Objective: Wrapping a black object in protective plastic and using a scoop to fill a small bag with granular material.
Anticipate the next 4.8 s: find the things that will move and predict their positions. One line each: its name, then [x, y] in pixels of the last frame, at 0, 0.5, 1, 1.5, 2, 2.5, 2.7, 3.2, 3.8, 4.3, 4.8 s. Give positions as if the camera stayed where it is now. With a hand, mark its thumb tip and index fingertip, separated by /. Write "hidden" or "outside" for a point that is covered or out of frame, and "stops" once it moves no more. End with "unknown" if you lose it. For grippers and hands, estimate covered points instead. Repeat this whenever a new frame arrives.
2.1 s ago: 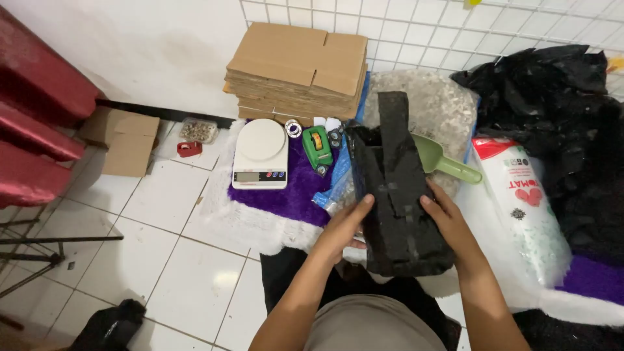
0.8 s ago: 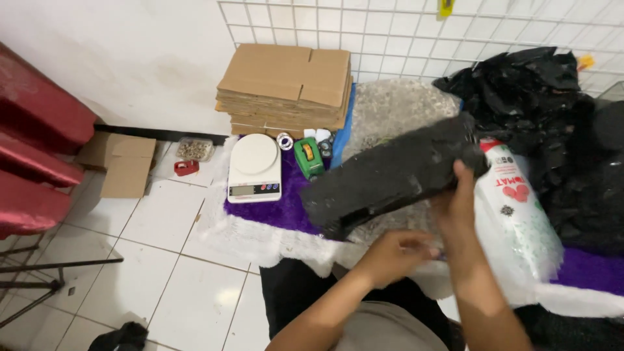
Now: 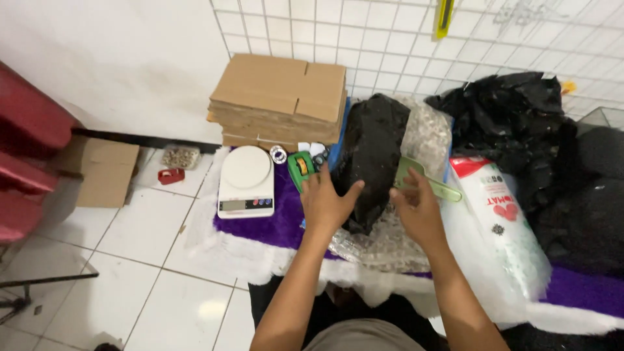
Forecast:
black plastic-wrapped package: [371, 161] [377, 159] [378, 168] [382, 160] [389, 154] [394, 156] [392, 157] [402, 157] [407, 163] [398, 159] [396, 155]
left hand: [362, 184]/[326, 165] [361, 201]/[342, 180] [379, 223]/[381, 211] [364, 225]/[357, 199] [374, 233]/[375, 226] [406, 185]/[374, 165] [404, 201]/[373, 163] [380, 205]/[368, 163] [402, 181]/[374, 158] [383, 197]/[363, 156] [380, 195]/[364, 194]
right hand: [390, 191]/[410, 169] [367, 175]/[413, 149] [381, 184]/[411, 162] [395, 169]/[409, 163] [406, 169]/[411, 160] [405, 169]/[420, 163] [397, 193]/[423, 170] [414, 204]/[427, 171] [426, 192]/[430, 173] [407, 196]/[426, 179] [414, 196]/[425, 196]

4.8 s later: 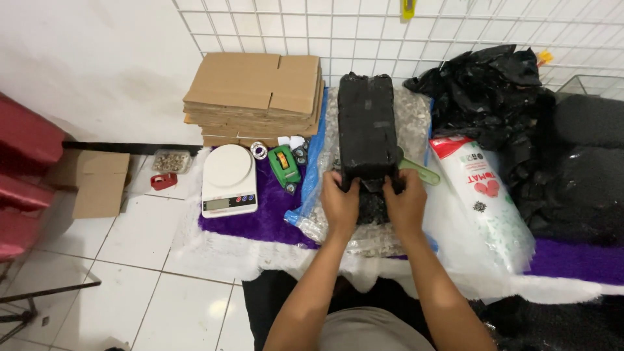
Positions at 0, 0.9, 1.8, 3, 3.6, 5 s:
black plastic-wrapped package: [368, 138] [364, 129] [369, 114] [368, 120] stops
left hand: [357, 180]/[340, 180] [360, 229]/[364, 176] [364, 179]/[367, 163] [370, 154]/[375, 148] [368, 146]/[374, 144] [361, 152]/[361, 153]
right hand: [388, 178]/[400, 177] [371, 221]/[375, 178] [383, 170]/[381, 150] [383, 157]/[380, 152] [375, 149]/[377, 144] [390, 156]/[396, 153]

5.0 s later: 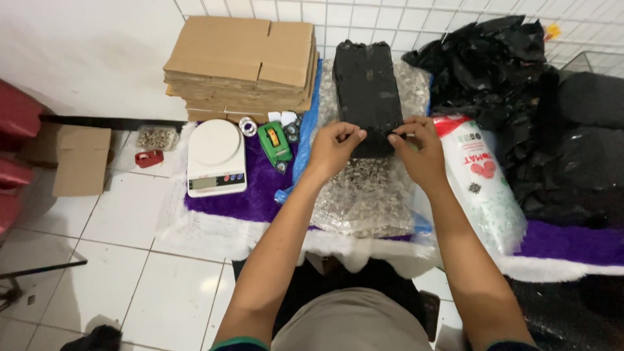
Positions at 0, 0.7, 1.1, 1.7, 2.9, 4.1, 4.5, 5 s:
black plastic-wrapped package: [368, 98] [367, 96] [365, 98] [358, 102] [338, 102] [341, 110] stops
left hand: [360, 131]/[360, 132] [359, 131]/[355, 133] [356, 132]/[352, 132] [342, 131]/[327, 119] [320, 148]/[316, 145] [278, 167]/[273, 151] stops
right hand: [391, 136]/[398, 133] [393, 130]/[400, 132] [389, 132]/[396, 133] [375, 137]/[388, 117] [356, 140]/[365, 124] [283, 148]/[287, 145] [280, 145]/[280, 147] [284, 157]/[285, 158]

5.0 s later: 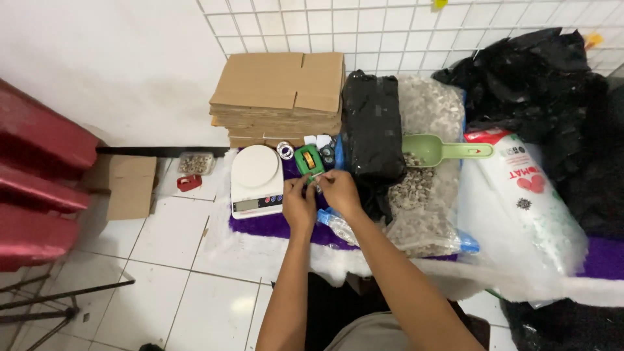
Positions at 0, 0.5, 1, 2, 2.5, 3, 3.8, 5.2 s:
black plastic-wrapped package: [373, 132] [373, 132] [373, 132] [372, 136] [372, 134] [380, 144] [379, 145] [379, 149]
left hand: [312, 185]/[310, 177] [312, 185]/[309, 175] [303, 182]/[302, 175] [359, 214]/[362, 209] [369, 224]/[372, 205] [393, 207]/[397, 193] [396, 196]/[396, 193] [396, 195]/[399, 189]
right hand: [319, 177]/[319, 178] [320, 182]/[319, 183] [320, 182]/[317, 179] [393, 216]/[389, 206] [391, 206]/[382, 203] [410, 204]/[405, 198] [401, 195]/[408, 192] [423, 208]/[432, 181]

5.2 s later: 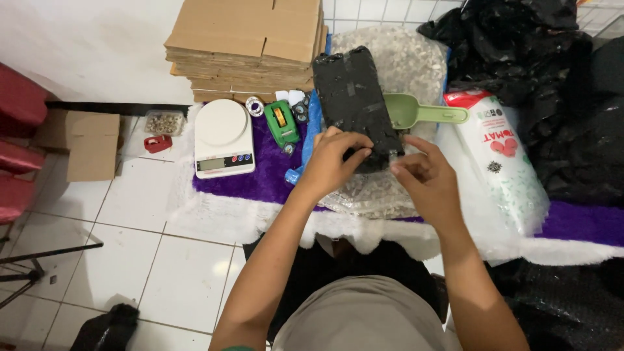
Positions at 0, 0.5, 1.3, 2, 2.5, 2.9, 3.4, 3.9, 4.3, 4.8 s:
left hand: [367, 154]/[371, 147] [365, 153]/[362, 147] [365, 147]/[364, 148] [370, 150]/[370, 147] [369, 145]/[370, 145] [368, 143]/[370, 143] [365, 141]/[367, 141] [365, 145]/[366, 136] [367, 148]/[363, 130] [367, 149]/[360, 133]
right hand: [394, 168]/[405, 139] [374, 156]/[383, 141] [370, 151]/[381, 145] [375, 152]/[384, 146] [372, 156]/[383, 149] [376, 148]/[379, 137] [374, 141]/[373, 143] [374, 140]/[374, 142] [370, 136]/[371, 139] [369, 133]/[369, 134]

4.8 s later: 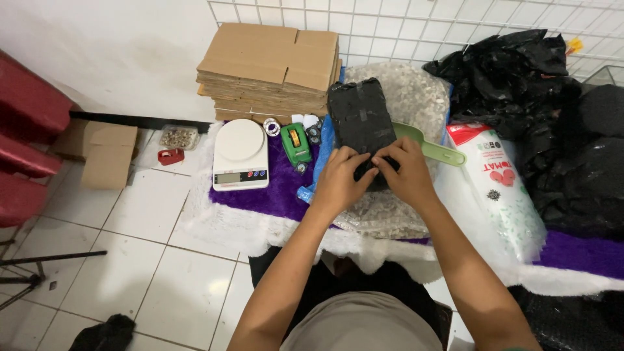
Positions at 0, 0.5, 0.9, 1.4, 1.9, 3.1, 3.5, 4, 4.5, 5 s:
small clear tape roll: [301, 169] [301, 169] [301, 169] [301, 169] hidden hidden [301, 169] [303, 174] [308, 149] [312, 126]
left hand: [374, 171]/[368, 156] [377, 174]/[367, 156] [377, 171]/[369, 152] [370, 170]/[367, 149] [299, 159]/[287, 149] [297, 161]/[296, 156] [295, 161]/[291, 154] [304, 174]/[290, 160] [304, 138]/[304, 137] [311, 132]/[314, 121]
right hand: [376, 157]/[377, 158] [377, 162]/[387, 147] [376, 158]/[394, 138] [368, 157]/[387, 135] [331, 191]/[331, 185] [311, 209]/[309, 211] stops

